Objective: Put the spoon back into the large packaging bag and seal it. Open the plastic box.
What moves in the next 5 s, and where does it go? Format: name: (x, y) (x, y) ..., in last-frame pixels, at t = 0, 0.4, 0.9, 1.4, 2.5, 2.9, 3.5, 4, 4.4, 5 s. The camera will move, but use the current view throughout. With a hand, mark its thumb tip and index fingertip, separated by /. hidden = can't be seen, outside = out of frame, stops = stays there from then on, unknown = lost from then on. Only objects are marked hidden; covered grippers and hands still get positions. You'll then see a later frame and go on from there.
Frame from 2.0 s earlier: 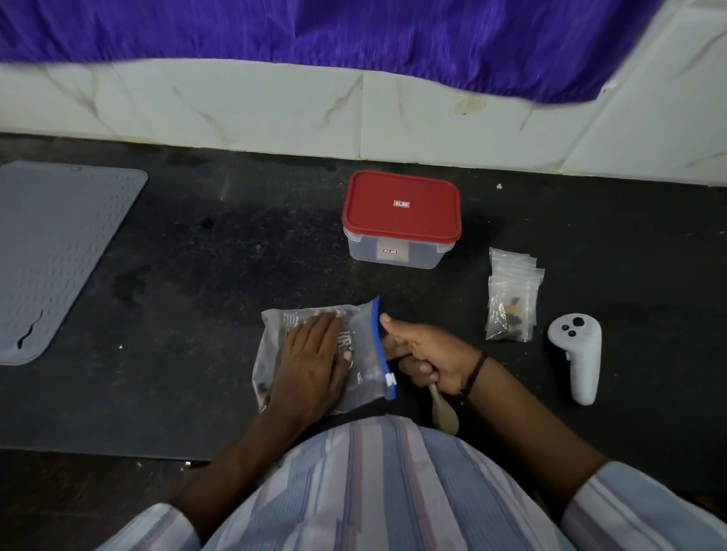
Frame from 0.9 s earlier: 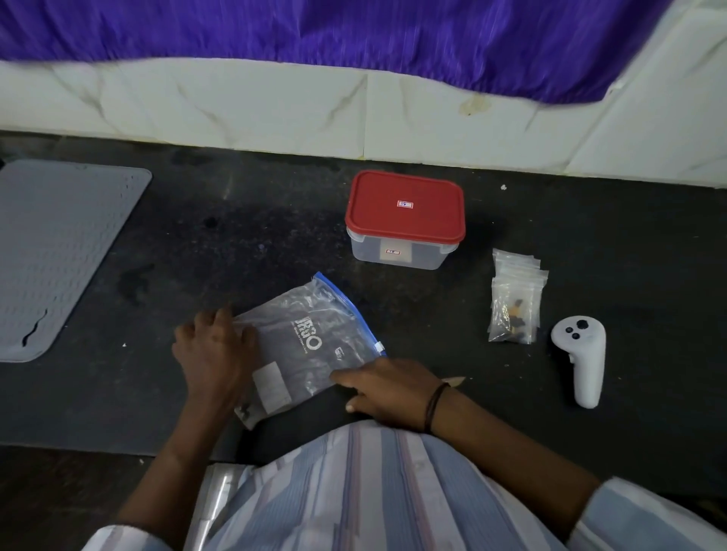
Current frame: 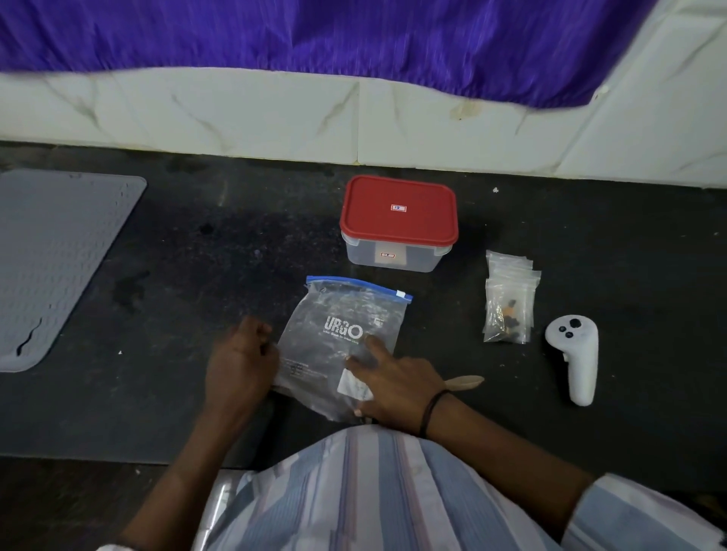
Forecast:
large clear zip bag with blue seal: (338, 347) (342, 358) (328, 364) (319, 352) (322, 351) (331, 346) stops
wooden spoon: (452, 385) (456, 389) hidden hidden (425, 344) (441, 349) (443, 370) (442, 367) (363, 326) (343, 367)
left hand: (266, 347)/(267, 337) (340, 331)/(335, 294) (304, 289)/(288, 297) (298, 279)/(302, 266) (341, 274)/(338, 283) (293, 276)/(298, 279) (333, 350)/(326, 319) (355, 360)/(327, 311) (325, 328)/(324, 301) (335, 301)/(342, 307)
right hand: (354, 407)/(346, 359) (355, 424)/(339, 368) (392, 313)/(401, 302) (387, 310)/(395, 313) (385, 282)/(384, 278) (394, 282)/(392, 284) (333, 385)/(353, 316) (334, 384)/(352, 318) (320, 362)/(317, 363) (350, 338)/(348, 342)

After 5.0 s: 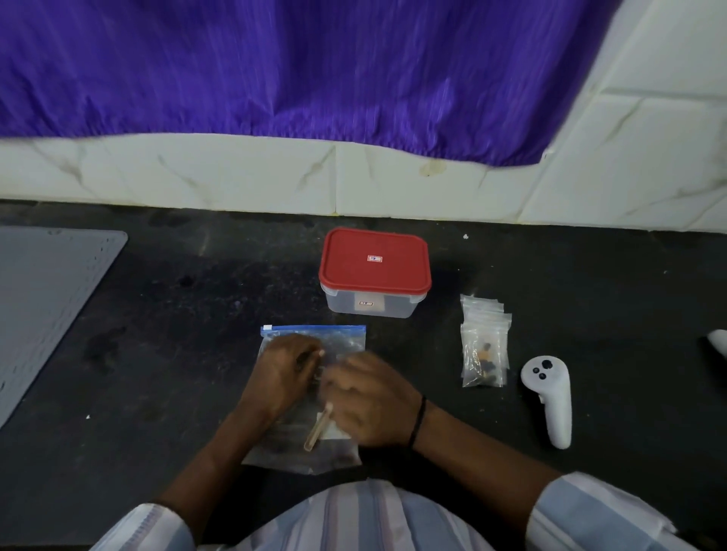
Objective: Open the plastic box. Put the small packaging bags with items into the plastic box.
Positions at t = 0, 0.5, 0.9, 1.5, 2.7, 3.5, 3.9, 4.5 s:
wooden spoon: (324, 420) (335, 398) stops
red plastic lid: (375, 261) (375, 260) (377, 260) (380, 260) (401, 242) (592, 310) (586, 330) (588, 331)
left hand: (315, 353)/(321, 358) (326, 273)/(333, 254) (319, 287)/(323, 256) (325, 285)/(328, 274) (338, 295)/(338, 285) (385, 277)/(385, 278) (458, 332)/(464, 334) (472, 340)/(461, 338)
right hand: (329, 393)/(328, 395) (371, 300)/(376, 263) (358, 291)/(359, 271) (358, 298)/(359, 284) (393, 255)/(391, 245) (649, 331)/(656, 310) (621, 347)/(630, 342) (515, 331)/(516, 319)

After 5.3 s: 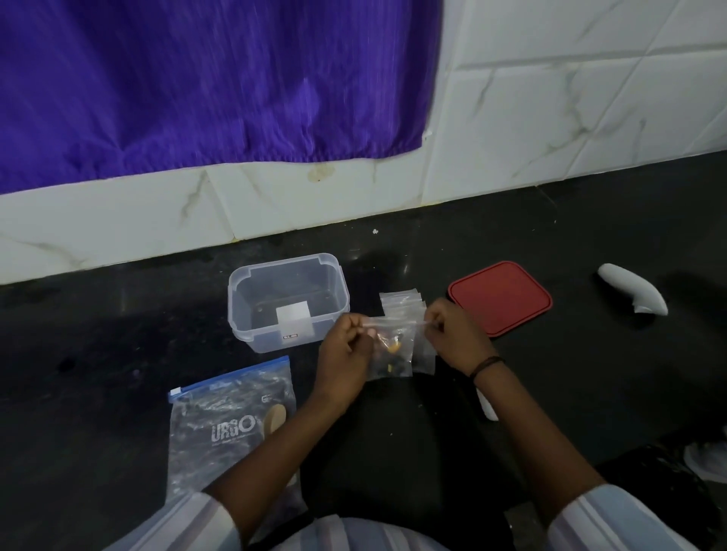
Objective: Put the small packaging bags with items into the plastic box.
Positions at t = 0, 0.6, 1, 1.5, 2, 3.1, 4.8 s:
small clear bag with orange and dark items: (390, 348) (252, 284) (270, 299) hidden hidden (268, 314) (268, 314)
small clear bag with dark items: (421, 344) (319, 272) (301, 297) hidden hidden (309, 298) hidden
small clear bag with tan items: hidden (405, 341) hidden hidden hidden (408, 333) (308, 276)
left hand: (370, 331)/(374, 327) (229, 277)/(232, 251) (270, 291)/(264, 272) (274, 297)/(267, 293) (278, 307)/(276, 300) (389, 294)/(390, 293) (236, 268)/(256, 264)
right hand: (432, 328)/(429, 328) (344, 251)/(328, 247) (314, 279)/(313, 280) (303, 281)/(307, 279) (290, 284)/(295, 282) (416, 311)/(425, 310) (330, 257)/(317, 251)

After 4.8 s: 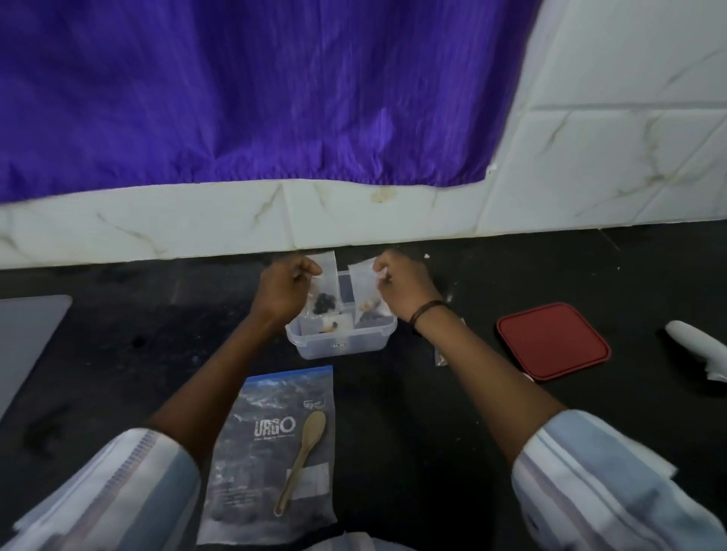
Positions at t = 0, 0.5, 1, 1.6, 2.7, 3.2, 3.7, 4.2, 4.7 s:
small clear bag with dark items: (321, 285) hidden hidden (318, 321) stops
small clear bag with tan items: (368, 292) hidden hidden (348, 314) hidden hidden hidden hidden hidden
small clear bag with brown items: (444, 347) (444, 347) (444, 347) (444, 347) (420, 281) (346, 312) (350, 316) stops

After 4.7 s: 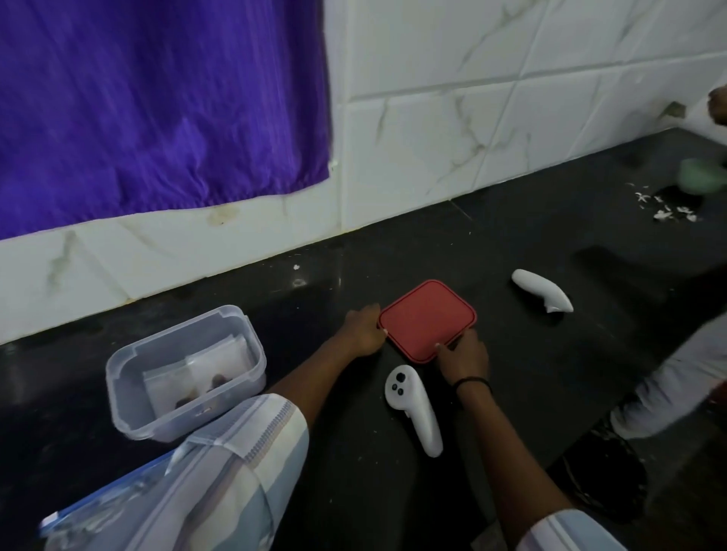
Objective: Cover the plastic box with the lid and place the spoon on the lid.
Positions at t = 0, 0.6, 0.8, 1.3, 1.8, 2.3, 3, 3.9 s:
wooden spoon: outside outside outside outside outside outside outside (191, 353)
red plastic lid: (427, 320) (415, 271) (316, 248) (165, 358) (177, 362) stops
left hand: (385, 332)/(383, 324) (379, 262)/(377, 278) (271, 242)/(323, 254) (82, 358)/(106, 375) (105, 368)/(117, 385) (108, 368)/(122, 383) (104, 374)/(115, 379) (89, 403)/(94, 396)
right hand: (436, 347)/(455, 341) (423, 300)/(432, 287) (346, 296)/(346, 278) (211, 384)/(194, 380) (230, 389)/(207, 384) (241, 380)/(230, 365) outside (200, 353)/(196, 356)

